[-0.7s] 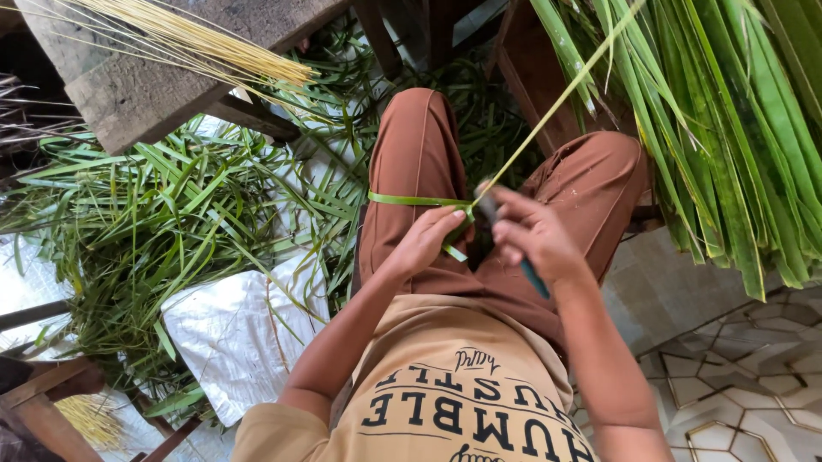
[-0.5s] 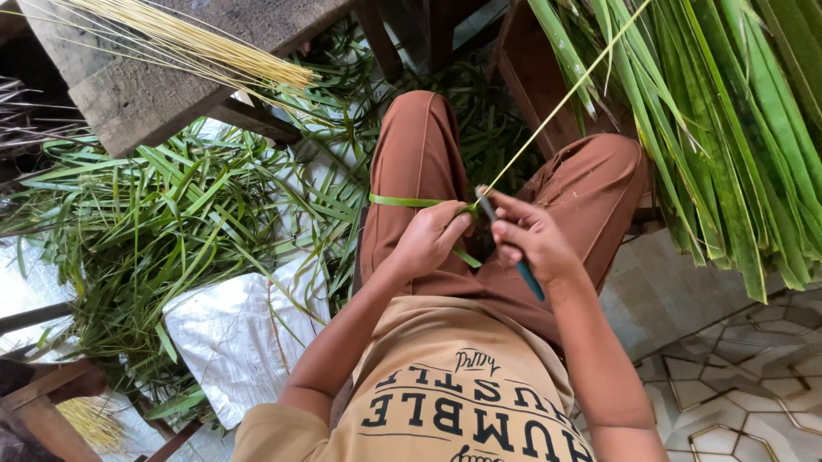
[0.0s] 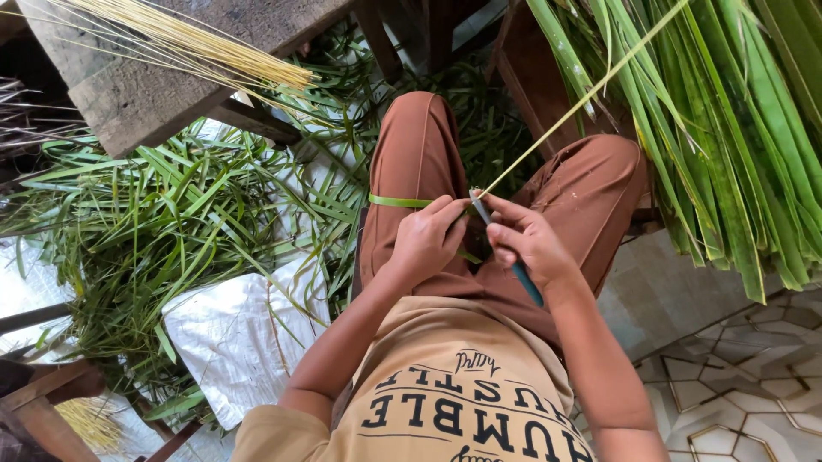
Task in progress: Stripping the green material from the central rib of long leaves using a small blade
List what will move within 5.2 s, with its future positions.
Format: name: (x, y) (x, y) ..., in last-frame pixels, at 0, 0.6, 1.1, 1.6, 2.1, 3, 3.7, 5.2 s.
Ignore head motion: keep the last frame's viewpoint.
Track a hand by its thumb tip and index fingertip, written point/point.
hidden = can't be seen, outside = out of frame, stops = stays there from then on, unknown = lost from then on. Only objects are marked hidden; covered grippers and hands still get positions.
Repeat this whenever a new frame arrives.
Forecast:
small knife with teal handle: (509, 250) (524, 237) (508, 247) (531, 232) (515, 237) (530, 215) (498, 230) (485, 236)
long palm leaf with thin yellow rib: (561, 121) (454, 117) (475, 190) (500, 189) (500, 192) (474, 194) (481, 184) (477, 180)
left hand: (467, 220)/(470, 206) (461, 195)/(468, 181) (482, 201)/(485, 192) (470, 204)/(487, 187) (480, 216)/(493, 201) (454, 214)/(463, 201) (466, 202)/(473, 189) (458, 200)/(466, 187)
right hand: (491, 230)/(485, 193) (522, 206)/(528, 165) (507, 224)/(506, 201) (528, 212)/(528, 189) (505, 224)/(533, 172) (524, 185)/(532, 149) (486, 211)/(518, 160) (474, 212)/(480, 175)

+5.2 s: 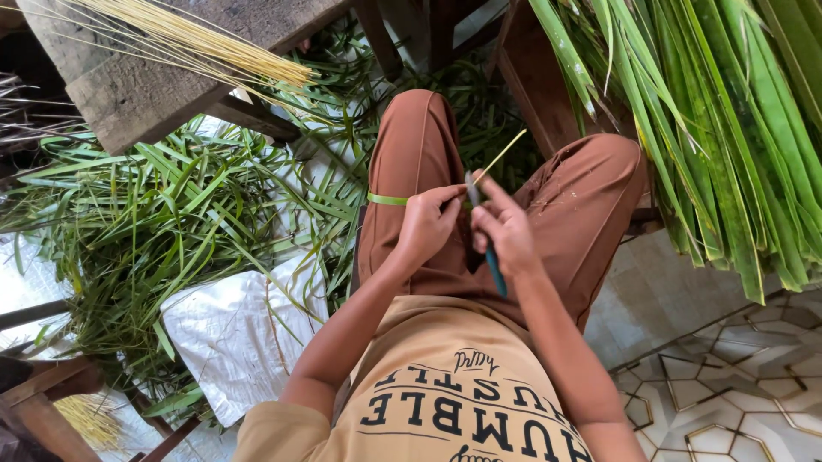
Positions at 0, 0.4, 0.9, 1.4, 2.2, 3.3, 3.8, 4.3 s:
small knife with teal handle: (485, 235) (506, 219) (519, 213) (508, 228) (506, 239) (517, 229) (510, 233) (527, 221)
long palm leaf with thin yellow rib: (478, 178) (481, 187) (473, 185) (483, 189) (488, 189) (484, 189) (471, 187) (470, 196)
left hand: (459, 199)/(467, 185) (465, 206)/(473, 195) (454, 206)/(463, 197) (464, 206)/(476, 197) (465, 209)/(477, 200) (460, 213)/(472, 201) (449, 210)/(456, 198) (450, 211)/(456, 202)
right hand: (475, 211)/(481, 174) (498, 189)/(497, 160) (512, 183)/(519, 147) (498, 200)/(497, 168) (493, 217)/(491, 183) (506, 202)/(501, 168) (497, 205)/(497, 169) (519, 188)/(519, 151)

